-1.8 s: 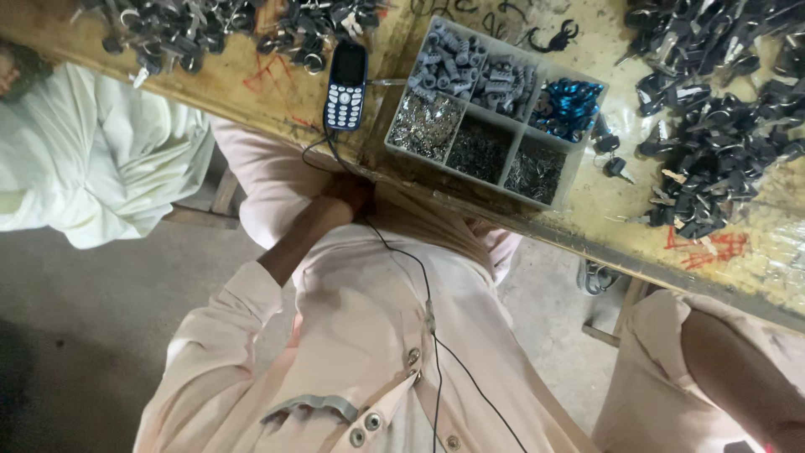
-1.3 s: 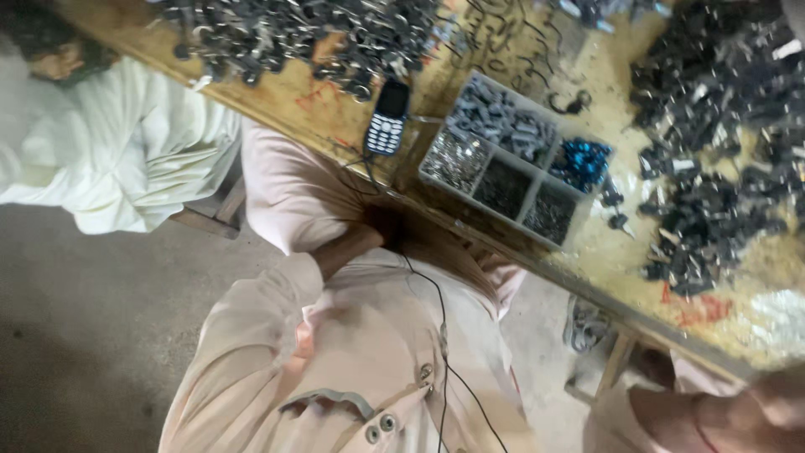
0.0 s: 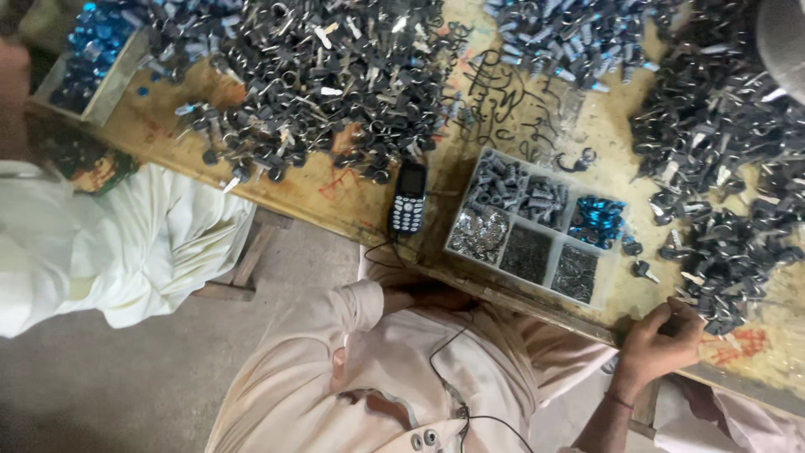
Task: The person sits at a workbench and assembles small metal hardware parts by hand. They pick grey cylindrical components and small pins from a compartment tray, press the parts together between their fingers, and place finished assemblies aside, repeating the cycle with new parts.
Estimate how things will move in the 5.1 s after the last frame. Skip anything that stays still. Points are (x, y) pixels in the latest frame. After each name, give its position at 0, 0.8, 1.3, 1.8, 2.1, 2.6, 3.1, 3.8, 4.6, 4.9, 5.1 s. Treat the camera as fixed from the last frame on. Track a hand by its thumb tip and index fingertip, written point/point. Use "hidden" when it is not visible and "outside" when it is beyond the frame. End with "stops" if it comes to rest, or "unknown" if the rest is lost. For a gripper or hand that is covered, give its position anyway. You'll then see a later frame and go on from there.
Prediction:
left hand: (448, 300)/(440, 300) (401, 333)/(397, 339) (386, 351)/(380, 357) (449, 319)/(438, 314) (453, 310)/(451, 304) (417, 326)/(435, 326) (417, 317)/(434, 315) (394, 336)/(414, 333) (396, 332)/(408, 319) (394, 328)/(408, 314) (402, 326)/(416, 314)
right hand: (669, 311)/(668, 301) (633, 342)/(635, 339) (606, 378)/(612, 377) (635, 332)/(639, 328) (645, 320)/(648, 316) (649, 325)/(652, 322) (648, 330)/(650, 328) (635, 326)/(639, 322) (615, 282)/(618, 268) (599, 292)/(601, 282) (599, 288)/(601, 279)

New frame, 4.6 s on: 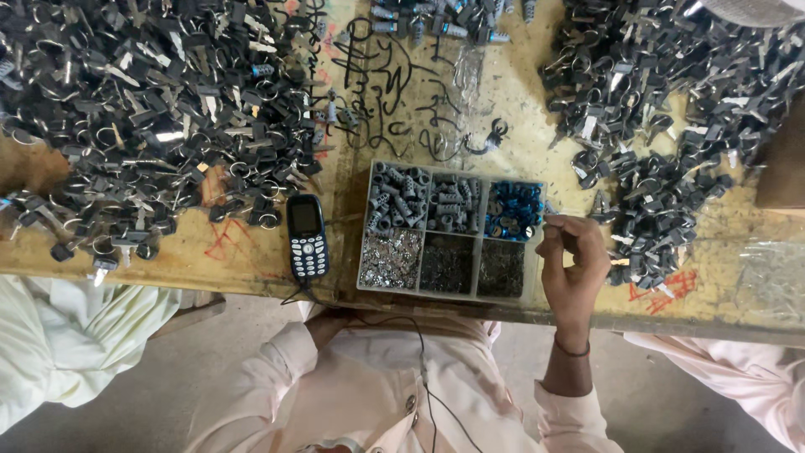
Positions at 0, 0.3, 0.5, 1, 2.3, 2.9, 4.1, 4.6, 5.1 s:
left hand: (359, 314)/(370, 295) (356, 310)/(369, 290) (364, 306)/(377, 288) (361, 302)/(368, 283) (354, 302)/(360, 286) (356, 304)/(362, 289) (365, 319)/(361, 304) (378, 285)/(375, 280) (396, 284)/(402, 272)
right hand: (552, 232)/(551, 219) (538, 243)/(538, 234) (537, 241)/(537, 232) (523, 242)/(527, 227) (508, 245)/(513, 228) (465, 255)/(461, 239) (431, 276)/(438, 267) (439, 276)/(443, 270) (461, 272)/(464, 267)

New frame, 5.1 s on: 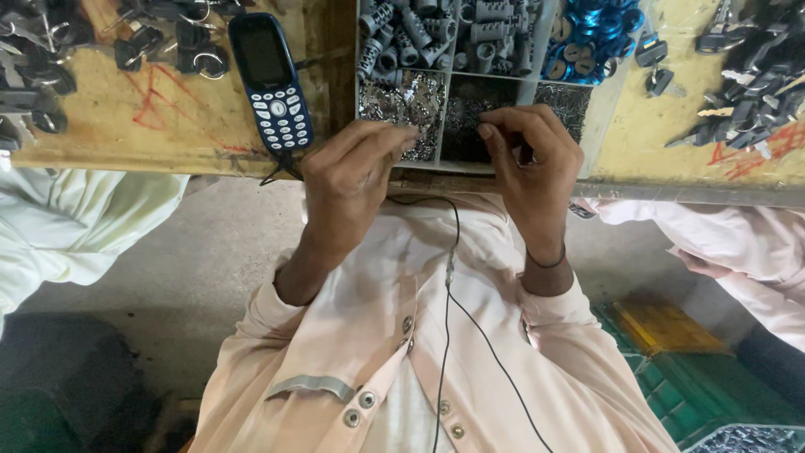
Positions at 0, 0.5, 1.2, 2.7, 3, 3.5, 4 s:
tiny silver metal lock wafer: (415, 135) (443, 143) (494, 195) (490, 243) (482, 244) (488, 239) (479, 232)
left hand: (401, 144)/(410, 127) (434, 155)/(434, 136) (478, 211)/(482, 190) (481, 254)/(481, 239) (477, 251)/(474, 236) (481, 246)/(480, 233) (473, 241)/(473, 226)
right hand: (487, 125)/(493, 118) (509, 137)/(512, 137) (503, 197)/(505, 193) (476, 140)/(450, 120) (471, 120)/(473, 105) (464, 131)/(444, 117) (469, 116)/(476, 104)

